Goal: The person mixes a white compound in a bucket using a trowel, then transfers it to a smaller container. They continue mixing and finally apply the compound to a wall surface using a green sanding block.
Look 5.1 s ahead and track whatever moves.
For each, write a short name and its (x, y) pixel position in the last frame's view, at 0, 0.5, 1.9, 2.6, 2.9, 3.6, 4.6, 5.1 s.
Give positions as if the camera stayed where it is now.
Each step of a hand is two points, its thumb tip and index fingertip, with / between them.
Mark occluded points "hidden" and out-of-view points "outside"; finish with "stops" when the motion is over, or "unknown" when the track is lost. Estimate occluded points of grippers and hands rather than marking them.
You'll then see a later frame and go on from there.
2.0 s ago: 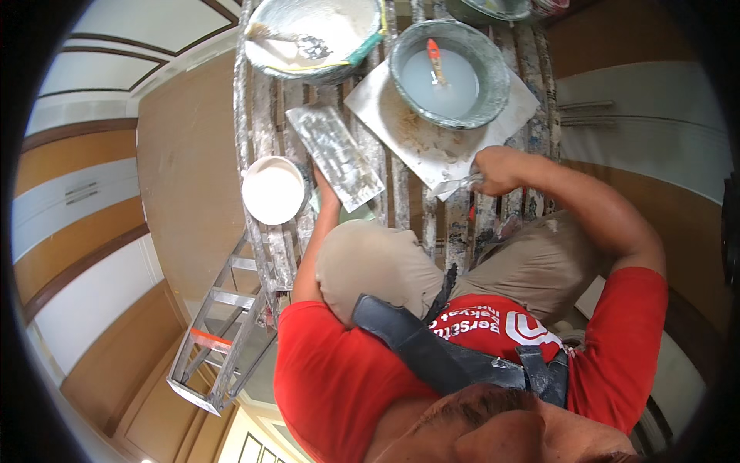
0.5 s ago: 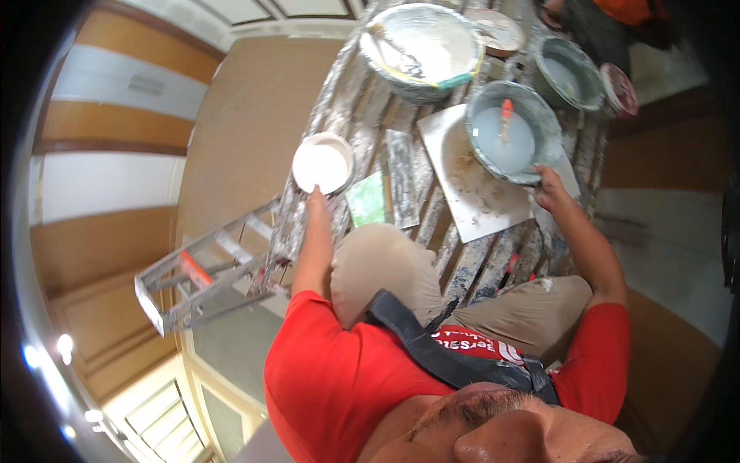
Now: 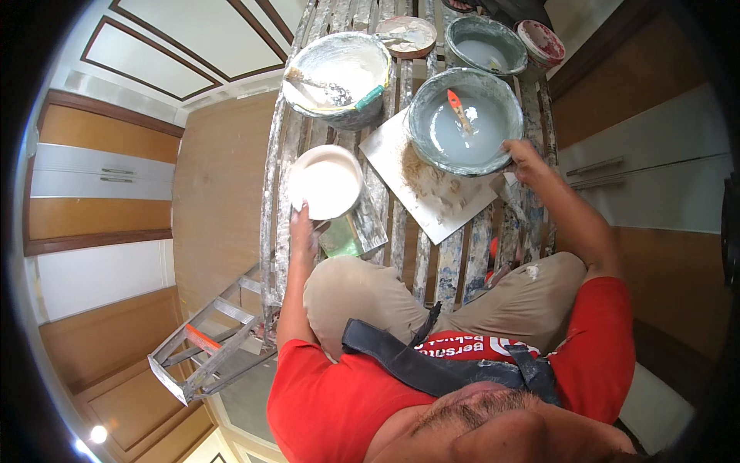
small white round container: (325, 183) (433, 168) (440, 170) (438, 163) (441, 157) stops
grey-green water bucket with a brush in it: (465, 122) (496, 126) (493, 119) (535, 104) (533, 110) (526, 113) (526, 112) (535, 114)
plaster bucket with yellow and teal handle: (338, 78) (338, 78) (338, 78) (338, 78) (338, 78) (338, 78) (361, 75) (376, 83)
left hand: (305, 201)/(308, 199) (406, 163)/(397, 166) (417, 168)/(410, 168) (416, 171)/(407, 168) (419, 167)/(412, 162) (420, 159)/(397, 155) (333, 97)/(327, 94) (339, 78)/(332, 73)
right hand: (501, 145)/(496, 143) (535, 149)/(532, 137) (530, 140)/(530, 132) (550, 136)/(544, 133) (544, 140)/(540, 137) (537, 145)/(535, 142) (551, 117)/(558, 101) (447, 95)/(433, 76)

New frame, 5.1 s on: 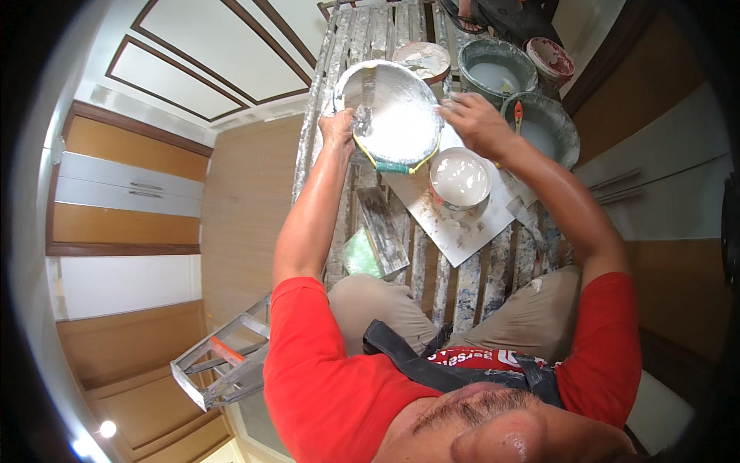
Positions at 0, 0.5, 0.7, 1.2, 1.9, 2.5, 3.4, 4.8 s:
plaster bucket with yellow and teal handle: (388, 115) (406, 120) (414, 117) (418, 109) (445, 110) (452, 118) (398, 105) (406, 115)
pointed trowel with wooden handle: (364, 106) (423, 140) (427, 139) (455, 116) (455, 112) (444, 137) (469, 143) (494, 134)
left hand: (354, 110)/(348, 105) (356, 114)/(351, 92) (368, 108)/(364, 85) (378, 99)/(376, 76) (399, 92)/(402, 68) (407, 94)/(410, 66) (351, 102)/(349, 93) (357, 102)/(357, 82)
right hand: (455, 123)/(440, 106) (435, 136)/(429, 111) (458, 140)/(461, 134) (457, 120)/(460, 103) (472, 127)/(472, 123) (451, 131)/(456, 149) (507, 142)/(503, 156) (527, 142)/(519, 122)

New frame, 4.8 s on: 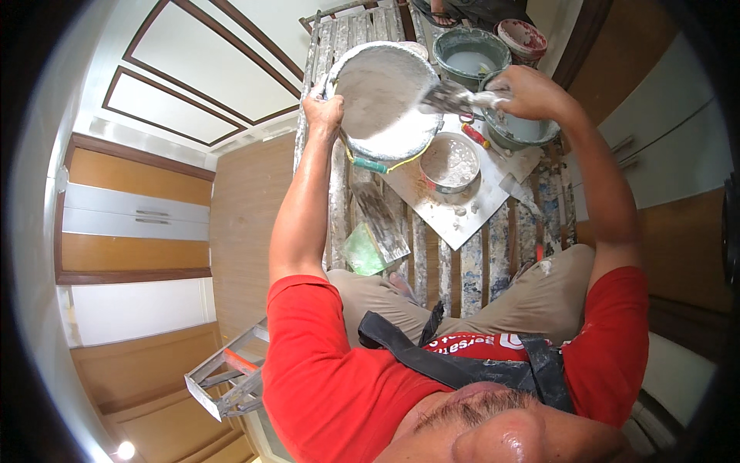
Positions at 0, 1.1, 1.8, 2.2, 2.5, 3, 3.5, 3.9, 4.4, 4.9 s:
plaster bucket with yellow and teal handle: (384, 103) (418, 103) (425, 100) (430, 98) (428, 94) (401, 92) (375, 92) (366, 100) (375, 103) (409, 105)
pointed trowel with wooden handle: (462, 100) (416, 82) (435, 101) (425, 115) (419, 119) (420, 103) (474, 135) (468, 149) (467, 101) (426, 93)
left hand: (338, 98)/(336, 80) (371, 89)/(373, 68) (382, 83)/(381, 60) (389, 85)/(387, 60) (384, 84)/(383, 62) (357, 96)/(355, 89) (336, 99)/(331, 93) (327, 107)/(322, 100) (334, 105)/(331, 97) (362, 100)/(358, 77)
right hand: (503, 108)/(493, 91) (439, 107)/(434, 92) (457, 110)/(466, 116) (438, 116)/(441, 128) (429, 114)/(425, 127) (454, 109)/(450, 118) (515, 132)/(511, 146) (498, 161)/(491, 147) (508, 115)/(501, 104) (448, 109)/(440, 97)

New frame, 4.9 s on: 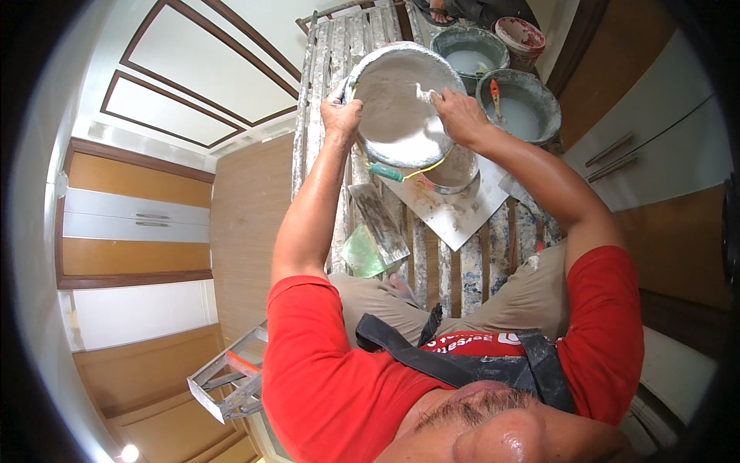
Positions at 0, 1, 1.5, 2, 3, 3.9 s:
plaster bucket with yellow and teal handle: (406, 106) (415, 108) (417, 100) (421, 93) (366, 95) (368, 102)
pointed trowel with wooden handle: (423, 95) (422, 88) (423, 101) (407, 107) (441, 107) (471, 125)
left hand: (359, 103)/(354, 79) (377, 98)/(375, 77) (375, 91)/(373, 68) (375, 88)/(372, 63) (329, 105)/(323, 99) (330, 106)/(326, 97)
right hand: (446, 110)/(438, 99) (443, 112)/(442, 106) (443, 116)/(449, 114) (427, 115)/(433, 119) (479, 117)/(472, 124) (505, 132)/(498, 120)

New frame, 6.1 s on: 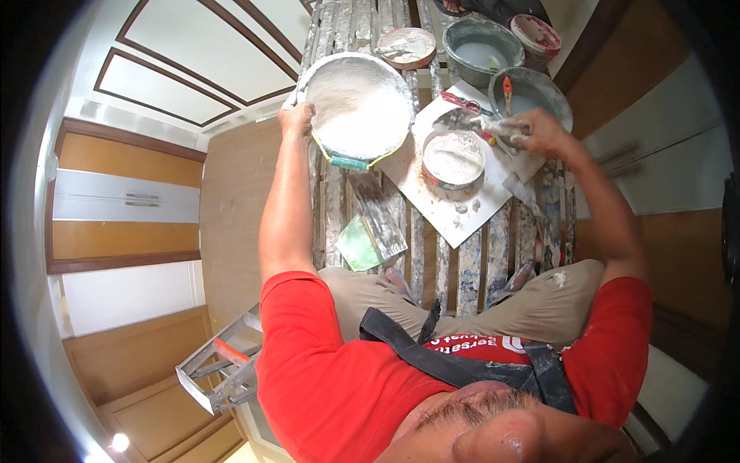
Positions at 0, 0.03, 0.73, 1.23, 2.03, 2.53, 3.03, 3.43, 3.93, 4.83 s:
plaster bucket with yellow and teal handle: (356, 108) (357, 108) (412, 101) (406, 106) (412, 101) (419, 101) (424, 90) (425, 87) (391, 81) (368, 90)
pointed trowel with wooden handle: (479, 124) (477, 116) (416, 79) (402, 124) (414, 99) (420, 96) (414, 100) (417, 110) (423, 92) (477, 107)
left hand: (312, 107)/(307, 93) (313, 108)/(309, 93) (362, 93)/(362, 71) (355, 96)/(356, 70) (363, 87)/(365, 61) (376, 86)/(377, 63) (383, 77)/(377, 48) (380, 76)/(380, 51) (346, 84)/(343, 78) (326, 92)/(321, 82)
right hand: (516, 143)/(505, 123) (517, 136)/(505, 115) (441, 109)/(434, 98) (437, 135)/(420, 124) (444, 125)/(434, 111) (436, 128)/(437, 126) (434, 112)/(438, 115) (428, 109)/(423, 115) (468, 109)/(460, 112) (518, 130)/(512, 109)

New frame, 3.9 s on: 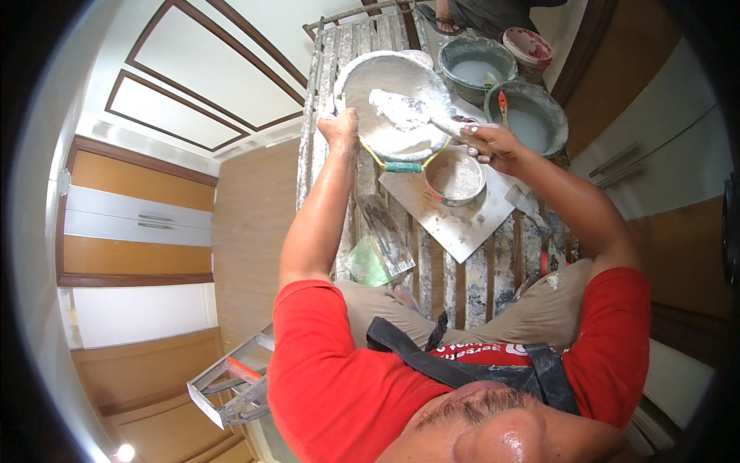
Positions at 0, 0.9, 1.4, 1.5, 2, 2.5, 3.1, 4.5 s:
plaster bucket with yellow and teal handle: (392, 106) (372, 116) (407, 122) (408, 116) (402, 108) (397, 104) (408, 96) (383, 102)
pointed trowel with wooden handle: (422, 116) (474, 126) (413, 102) (413, 102) (401, 91) (403, 95) (417, 94) (437, 110)
left hand: (351, 111)/(348, 106) (332, 119)/(328, 110) (358, 117)/(356, 93) (357, 116)/(355, 92) (354, 113)/(351, 89) (350, 110)/(345, 86) (362, 101)/(358, 76) (343, 109)/(335, 95)
right hand: (465, 129)/(458, 132) (515, 145)/(507, 125) (447, 125)/(434, 111) (445, 127)/(433, 113) (435, 117)/(423, 101) (430, 116)/(415, 102) (430, 120)/(431, 115) (483, 123)/(473, 129)

